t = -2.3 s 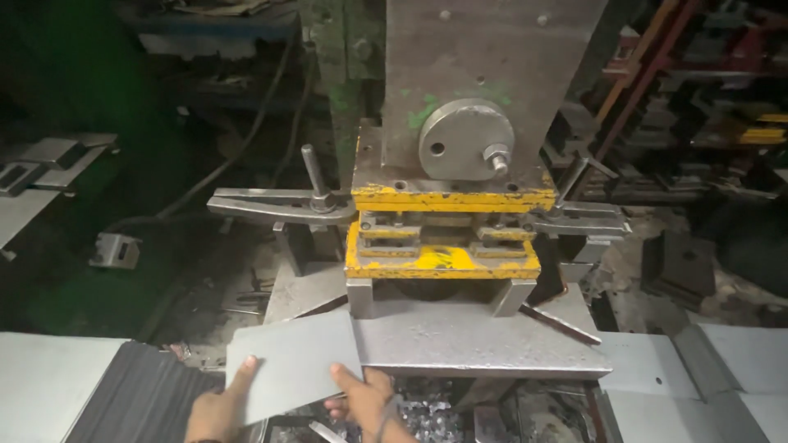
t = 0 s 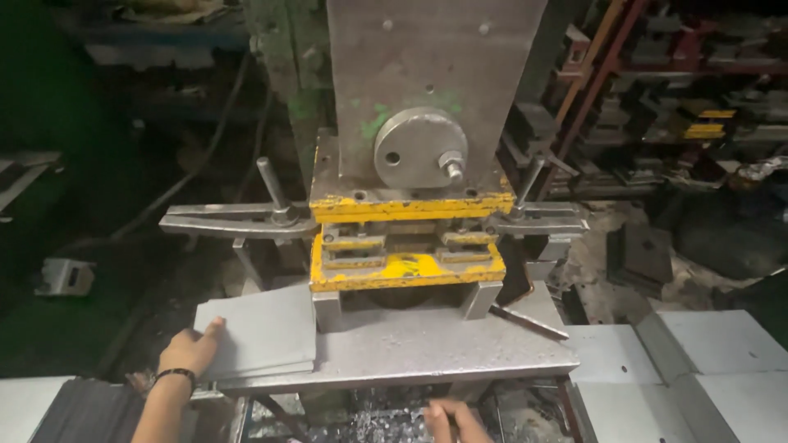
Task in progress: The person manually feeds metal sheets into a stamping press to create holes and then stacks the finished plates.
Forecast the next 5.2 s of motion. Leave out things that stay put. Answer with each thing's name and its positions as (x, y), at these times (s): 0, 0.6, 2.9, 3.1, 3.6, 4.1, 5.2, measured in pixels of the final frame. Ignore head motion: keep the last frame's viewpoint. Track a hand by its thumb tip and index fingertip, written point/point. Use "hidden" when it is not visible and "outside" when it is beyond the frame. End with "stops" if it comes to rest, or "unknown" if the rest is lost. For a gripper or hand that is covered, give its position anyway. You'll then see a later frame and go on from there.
stack of smudged metal sheets: hidden hidden hidden hidden hidden (218, 428) (236, 335)
right hand: (438, 397)/(437, 396) (360, 405)/(371, 393) unknown

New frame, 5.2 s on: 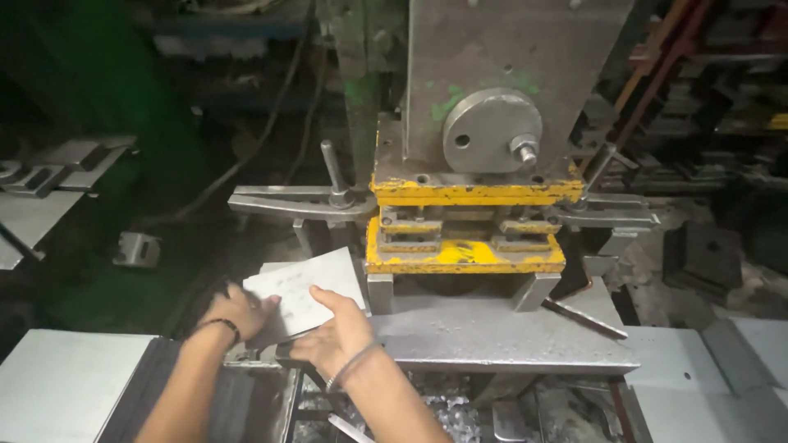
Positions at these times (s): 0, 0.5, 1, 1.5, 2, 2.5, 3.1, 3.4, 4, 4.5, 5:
grey metal sheet: hidden hidden (308, 286) (313, 289) (307, 291) (309, 295) (359, 293) (481, 272) (470, 230) stops
left hand: (275, 297)/(231, 285) (278, 282)/(258, 288) (257, 328)/(255, 341) (241, 317)/(244, 319) (235, 316)/(234, 315) (251, 322)/(254, 342) (270, 320)/(286, 320) (401, 290)/(414, 296) (372, 321)/(338, 279) (380, 347)/(339, 283) (376, 343)/(340, 283)
right hand: (314, 294)/(304, 329) (309, 274)/(295, 283) (388, 372)/(377, 381) (453, 391)/(440, 393) (453, 393)/(438, 399) (450, 399)/(436, 404) (436, 390)/(425, 371) (479, 310)/(467, 311) (461, 232)/(459, 236) (466, 228)/(457, 236) (467, 227)/(459, 237)

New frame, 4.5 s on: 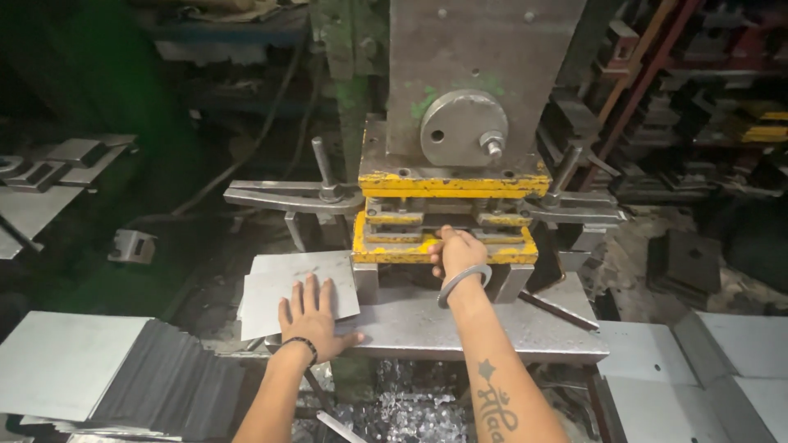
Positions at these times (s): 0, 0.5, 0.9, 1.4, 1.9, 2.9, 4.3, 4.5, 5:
grey metal sheet: (445, 225) (445, 224) (446, 223) (447, 225) (453, 230) (460, 232) (448, 312) stops
grey metal sheet: (299, 297) (299, 297) (299, 297) (299, 297) (299, 297) (299, 297) (393, 308) (453, 279) (451, 228)
left hand: (362, 340)/(324, 278) (359, 336)/(325, 278) (355, 335)/(324, 278) (353, 333)/(328, 282) (353, 332)/(332, 283) (355, 331)/(334, 280) (327, 264)/(336, 264) (384, 281)/(388, 276) (338, 263)/(346, 260)
right hand: (446, 226)/(438, 234) (447, 226)/(440, 235) (448, 227)/(439, 235) (447, 227)/(438, 234) (449, 230)/(440, 236) (452, 229)/(443, 232) (423, 363)/(414, 361) (434, 331)/(425, 325) (437, 225)/(434, 230)

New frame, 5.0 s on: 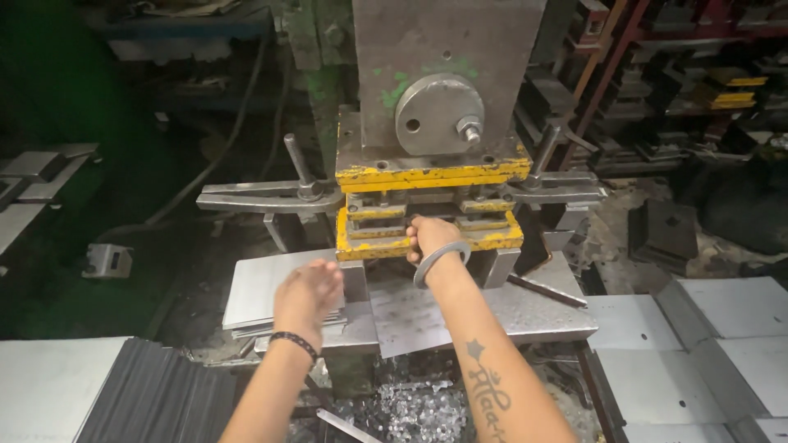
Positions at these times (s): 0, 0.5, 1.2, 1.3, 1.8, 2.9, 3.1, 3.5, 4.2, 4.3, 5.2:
grey metal sheet: (428, 219) (422, 221) (426, 224) (428, 256) (429, 311) (423, 316) (423, 316) (423, 316) (423, 316) hidden hidden
grey metal sheet: (283, 289) (283, 289) (277, 293) (274, 295) (274, 308) (424, 216) (422, 216) (422, 215) (423, 266) (435, 304) (426, 321)
grey metal sheet: hidden hidden hidden hidden hidden (277, 289) (277, 289) (274, 293) (267, 314) (269, 311) (267, 299)
left hand: (317, 264)/(325, 261) (332, 284)/(313, 261) (337, 326)/(324, 285) (336, 326)/(322, 288) (267, 308)/(278, 292) (306, 272)/(310, 268) (297, 260)/(299, 258) (351, 333)/(325, 296) (316, 340)/(316, 305) (311, 341)/(315, 306) (302, 338)/(315, 307)
right hand: (414, 218)/(413, 223) (419, 217)/(421, 228) (428, 230)/(431, 238) (435, 276)/(433, 283) (432, 339)/(433, 362) (412, 219)/(409, 226) (418, 215)/(413, 223) (420, 215)/(413, 224) (437, 295)/(430, 295) (444, 333)/(436, 326) (441, 351)/(434, 376)

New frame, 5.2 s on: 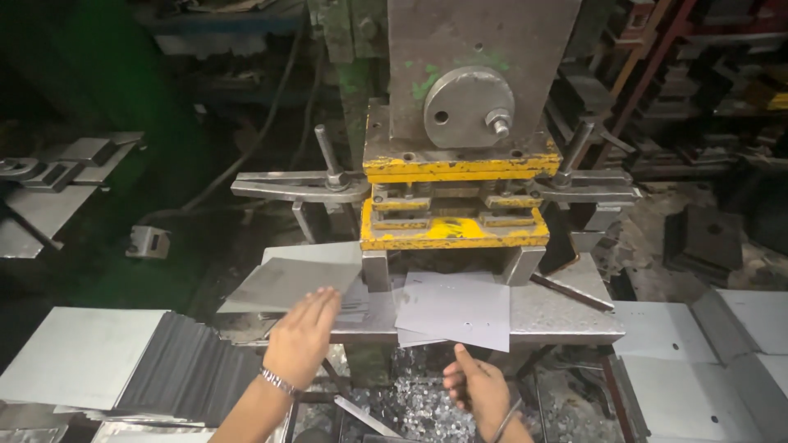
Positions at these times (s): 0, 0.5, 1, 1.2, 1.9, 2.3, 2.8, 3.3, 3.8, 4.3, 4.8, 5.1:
grey metal sheet: (292, 285) (285, 287) (443, 271) (447, 245) (446, 211) (451, 213) (458, 266) (456, 311) (450, 315) stops
grey metal sheet: hidden hidden (294, 293) (294, 293) (294, 293) (294, 293) (298, 298) (295, 282) (294, 255) (452, 267) (452, 218) (447, 219)
left hand: (324, 325)/(337, 296) (321, 309)/(324, 297) (366, 264)/(383, 258) (384, 259)/(385, 253) (345, 263)/(348, 259) (366, 324)/(331, 278) (355, 323)/(332, 286) (329, 291)/(336, 265) (304, 260)/(306, 255) (383, 275)/(380, 265) (349, 272)/(355, 269) (335, 273)/(334, 269)
right hand: (460, 349)/(451, 373) (465, 359)/(456, 385) (424, 335)/(412, 323) (446, 275)/(434, 278) (445, 212)/(440, 220) (447, 214)/(447, 225) (464, 310)/(464, 320) (465, 344)/(458, 369) (458, 358)/(449, 381) (436, 323)/(428, 309) (446, 213)/(438, 219) (447, 213)/(440, 220)

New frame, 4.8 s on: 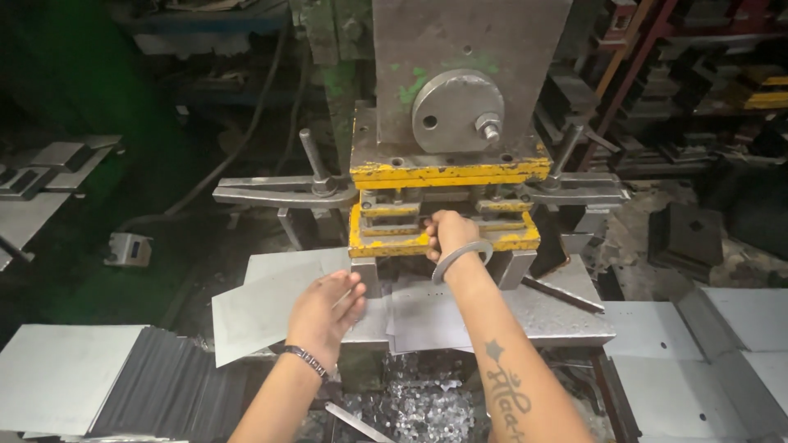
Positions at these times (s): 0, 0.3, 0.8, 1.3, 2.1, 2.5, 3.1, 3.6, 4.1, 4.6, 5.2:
grey metal sheet: (443, 219) (438, 220) (443, 218) (447, 276) (428, 318) (428, 318) (428, 318) (428, 318) (428, 318) (428, 318) hidden
grey metal sheet: (273, 313) (273, 313) (273, 313) (277, 310) (428, 296) (455, 248) (441, 224) (442, 222) (442, 217) (440, 220) (429, 305)
left hand: (340, 276)/(346, 272) (326, 276)/(325, 272) (343, 323)/(311, 278) (343, 324)/(312, 280) (323, 254)/(335, 258) (375, 256)/(382, 255) (331, 270)/(339, 267) (356, 332)/(327, 286) (346, 335)/(327, 291) (348, 342)/(325, 293) (337, 335)/(331, 295)
right hand: (437, 214)/(430, 220) (439, 215)/(432, 222) (442, 218)/(438, 226) (454, 313)/(447, 314) (420, 358)/(412, 355) (445, 269)/(434, 273) (437, 217)/(434, 222) (444, 217)/(439, 227) (444, 218)/(439, 225) (445, 218)/(445, 224) (436, 345)/(429, 339)

